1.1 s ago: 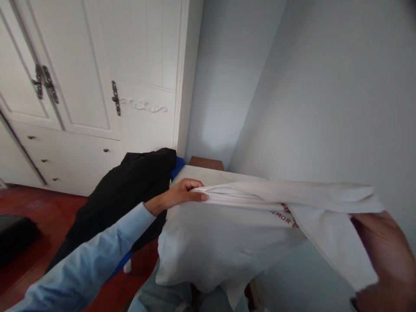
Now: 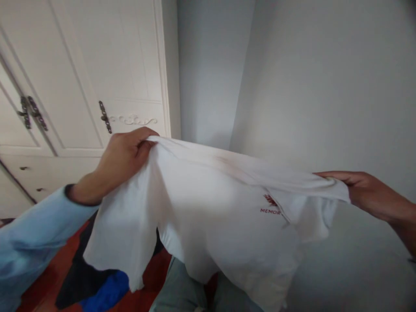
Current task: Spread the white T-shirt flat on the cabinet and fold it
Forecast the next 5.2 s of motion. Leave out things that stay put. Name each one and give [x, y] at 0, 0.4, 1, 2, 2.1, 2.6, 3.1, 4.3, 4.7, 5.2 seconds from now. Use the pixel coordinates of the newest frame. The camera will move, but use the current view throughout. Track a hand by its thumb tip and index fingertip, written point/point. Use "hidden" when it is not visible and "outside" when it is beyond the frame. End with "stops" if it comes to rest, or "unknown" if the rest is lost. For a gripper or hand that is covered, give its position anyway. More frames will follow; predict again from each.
right hand: [311, 185]/[306, 175] [270, 169]/[267, 167] [258, 189]/[255, 181] [262, 181]/[260, 176] [250, 184]/[247, 178] [234, 174]/[232, 176] [231, 173]/[231, 174] [267, 189]/[266, 185] [260, 185]/[260, 181] [194, 193]/[194, 185]

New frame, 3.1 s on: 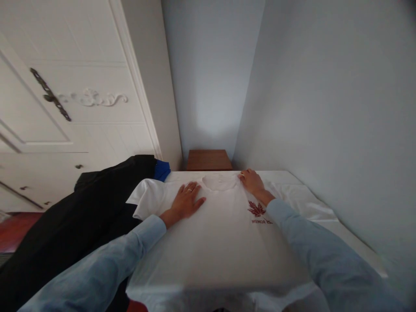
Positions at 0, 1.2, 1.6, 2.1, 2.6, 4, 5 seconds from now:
white T-shirt with red leaf logo: [221, 243] [214, 243] [214, 244] [212, 258] [217, 259] [215, 258] [223, 252]
left hand: [204, 197]/[200, 186] [196, 202]/[199, 186] [171, 209]/[177, 191] [141, 199]/[145, 187] [140, 188]/[141, 182] [133, 195]/[123, 201] [124, 203]/[122, 188]
right hand: [239, 175]/[240, 175] [295, 201]/[293, 193] [286, 198]/[286, 189] [178, 218]/[180, 201] [156, 222]/[157, 211] [221, 206]/[221, 210] [219, 196]/[218, 187]

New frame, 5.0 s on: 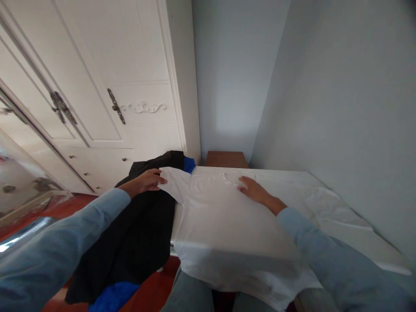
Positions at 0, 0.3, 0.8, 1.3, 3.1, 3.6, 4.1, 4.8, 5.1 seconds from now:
white T-shirt with red leaf logo: [242, 230] [242, 230] [245, 229] [243, 231] [237, 215] [239, 219] [237, 220] [237, 216] [234, 219]
left hand: [168, 182]/[165, 173] [168, 181]/[165, 171] [166, 181]/[162, 178] [168, 172]/[170, 170] [237, 196]/[237, 184] [238, 196]/[237, 184] [239, 196]/[238, 184] [289, 221]/[290, 208] [272, 212]/[275, 201]
right hand: [238, 188]/[237, 181] [233, 182]/[234, 177] [228, 180]/[230, 174] [204, 183]/[205, 179] [345, 210]/[348, 215] [327, 189]/[330, 189] [297, 220]/[290, 204] [300, 226]/[302, 209] [304, 230]/[307, 213]

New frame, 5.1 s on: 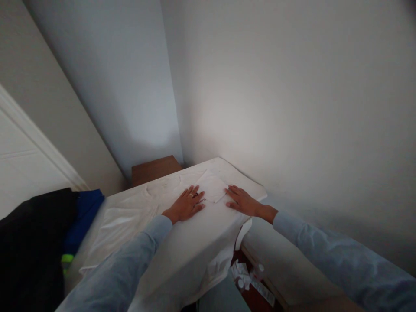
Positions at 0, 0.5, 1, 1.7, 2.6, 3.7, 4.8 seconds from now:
white T-shirt with red leaf logo: [172, 234] [172, 234] [172, 234] [172, 234] [170, 243] [174, 242] hidden
left hand: [203, 205]/[204, 193] [201, 200]/[196, 184] [196, 194]/[196, 190] [197, 191]/[193, 187] [193, 193]/[184, 180] [200, 195]/[193, 185] [200, 196]/[191, 185]
right hand: [226, 205]/[225, 190] [229, 203]/[227, 192] [231, 204]/[226, 194] [217, 212]/[212, 199] [197, 187]/[189, 185] [204, 187]/[204, 179] unknown

